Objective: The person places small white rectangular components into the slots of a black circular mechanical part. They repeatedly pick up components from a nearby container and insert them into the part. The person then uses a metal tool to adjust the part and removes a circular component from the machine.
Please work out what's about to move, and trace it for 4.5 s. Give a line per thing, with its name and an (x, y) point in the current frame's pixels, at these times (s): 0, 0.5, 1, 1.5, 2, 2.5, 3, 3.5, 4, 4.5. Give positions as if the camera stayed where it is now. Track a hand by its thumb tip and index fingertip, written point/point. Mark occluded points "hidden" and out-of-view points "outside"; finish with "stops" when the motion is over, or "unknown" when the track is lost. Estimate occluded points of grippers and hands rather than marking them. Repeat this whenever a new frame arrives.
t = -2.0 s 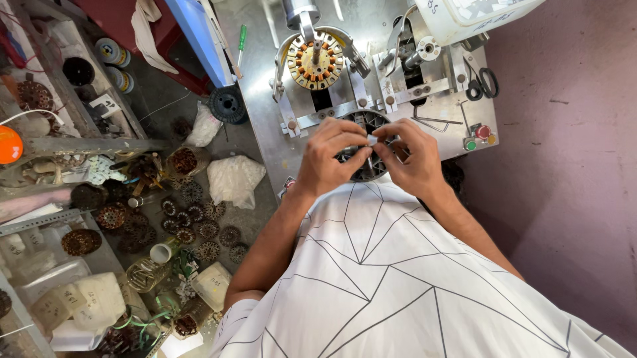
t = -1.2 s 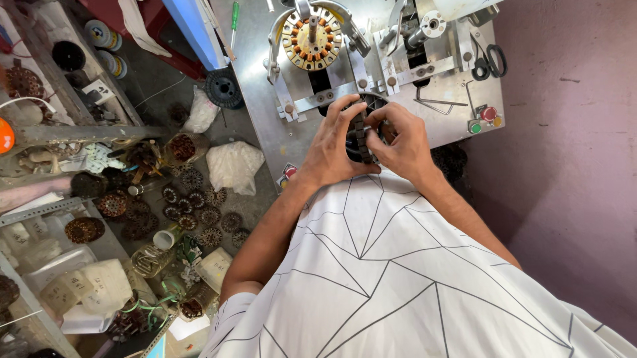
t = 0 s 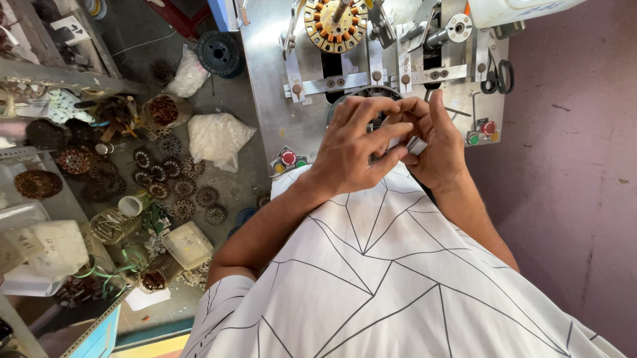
small white insulation piece: hidden hidden (399, 131) (399, 128) (396, 129) (392, 123) (389, 125) (385, 125) stops
left hand: (395, 150)/(398, 132) (398, 140)/(397, 135) (395, 131)/(394, 125) (392, 134)/(390, 128) (389, 134)/(390, 129) (401, 160)/(397, 92) (375, 125)/(372, 109) (375, 127)/(374, 123) (374, 128)/(371, 122) (372, 128)/(367, 122)
right hand: (443, 92)/(395, 112) (417, 122)/(398, 120) (402, 134)/(409, 128) (401, 134)/(407, 128) (400, 133)/(402, 119) (400, 124)/(402, 114) (397, 129)/(399, 118) (394, 131)/(394, 123) stops

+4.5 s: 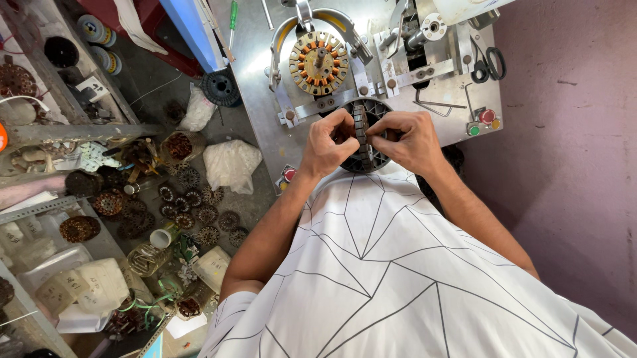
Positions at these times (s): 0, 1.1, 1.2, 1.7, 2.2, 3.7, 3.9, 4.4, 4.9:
left hand: (353, 140)/(348, 134) (355, 148)/(352, 141) (357, 153)/(353, 142) (366, 156)/(351, 135) (366, 159)/(351, 136) (379, 170)/(365, 151) (389, 172)/(386, 160) (385, 142)/(388, 125) (380, 146)/(378, 138)
right hand: (374, 139)/(372, 131) (378, 147)/(373, 140) (378, 149)/(373, 140) (374, 157)/(375, 135) (372, 157)/(374, 135) (410, 127)/(388, 119) (411, 131)/(381, 125) (395, 156)/(398, 148) (389, 143)/(395, 135)

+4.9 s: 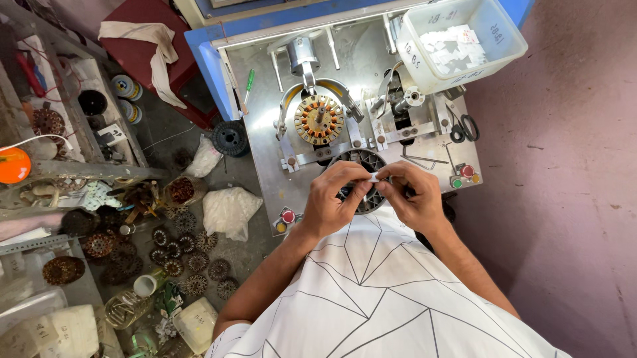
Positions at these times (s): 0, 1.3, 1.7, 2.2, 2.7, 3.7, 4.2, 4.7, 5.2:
small white insulation piece: (374, 177) (366, 178) (365, 180) (358, 179) hidden hidden hidden hidden hidden
small white insulation piece: hidden hidden hidden hidden hidden (360, 175) (373, 184) (371, 180) (368, 188)
small stack of white insulation pieces: hidden hidden hidden hidden (393, 191) (409, 193) hidden hidden hidden
left hand: (370, 183)/(367, 175) (376, 213)/(364, 159) (353, 185)/(348, 169) (350, 185)/(349, 180) (362, 189)/(362, 177) (356, 182)/(359, 166) (371, 189)/(368, 182) (367, 187)/(364, 179) (362, 193)/(362, 191)
right hand: (378, 182)/(382, 175) (372, 181)/(371, 173) (372, 185)/(372, 172) (367, 185)/(368, 179) (396, 155)/(373, 164) (419, 152)/(409, 168) (380, 183)/(380, 180) (375, 186)/(380, 180) (371, 192)/(372, 180)

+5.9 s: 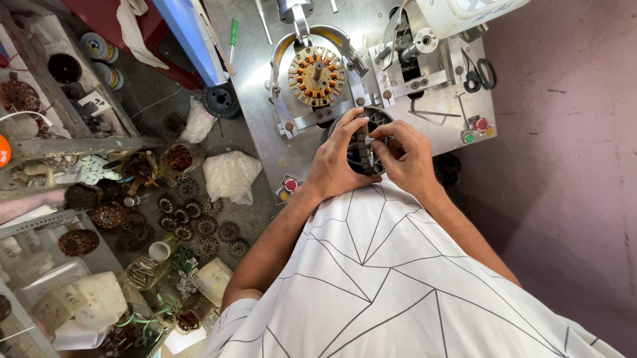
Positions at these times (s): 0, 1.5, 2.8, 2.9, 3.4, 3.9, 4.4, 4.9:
small white insulation piece: hidden hidden (379, 148) (380, 148) (377, 145) (371, 150) (376, 134) (371, 137)
left hand: (378, 178)/(364, 117) (379, 162)/(380, 147) (371, 146)/(372, 141) (372, 148)/(373, 143) (369, 152)/(369, 146) (366, 154)/(365, 150) (382, 176)/(367, 110) (376, 169)/(365, 117)
right hand: (377, 144)/(377, 135) (408, 112)/(374, 122) (383, 154)/(386, 148) (385, 151)/(387, 146) (383, 153)/(382, 146) (374, 153)/(374, 139) (380, 136)/(381, 126) (377, 145)/(375, 134)

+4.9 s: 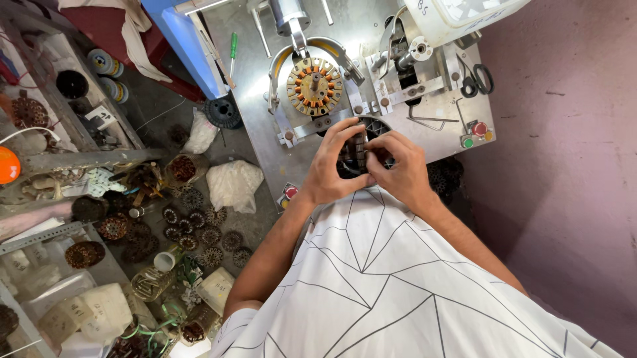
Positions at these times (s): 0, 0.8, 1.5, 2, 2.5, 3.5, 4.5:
left hand: (371, 179)/(359, 128) (348, 157)/(349, 153) (347, 158)/(345, 154) (348, 156)/(348, 153) (353, 151)/(353, 148) (349, 143)/(347, 139) (364, 156)/(362, 151)
right hand: (372, 154)/(369, 144) (367, 155)/(368, 151) (367, 157)/(366, 151) (371, 157)/(369, 150) outside outside (373, 153)/(374, 148)

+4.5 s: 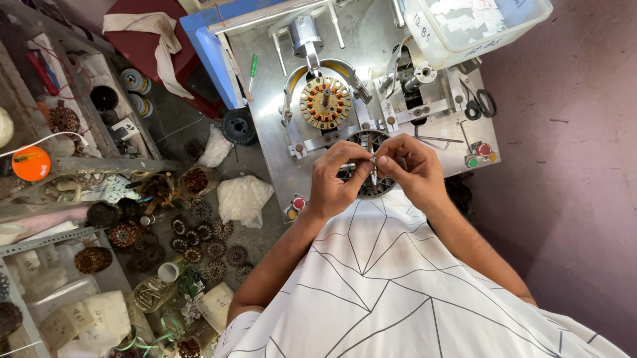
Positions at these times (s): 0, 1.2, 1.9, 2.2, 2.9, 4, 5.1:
left hand: (370, 162)/(368, 157) (386, 192)/(370, 127) (361, 163)/(358, 145) (362, 163)/(362, 157) (358, 166)/(358, 162) (358, 165)/(356, 163) (372, 183)/(354, 163)

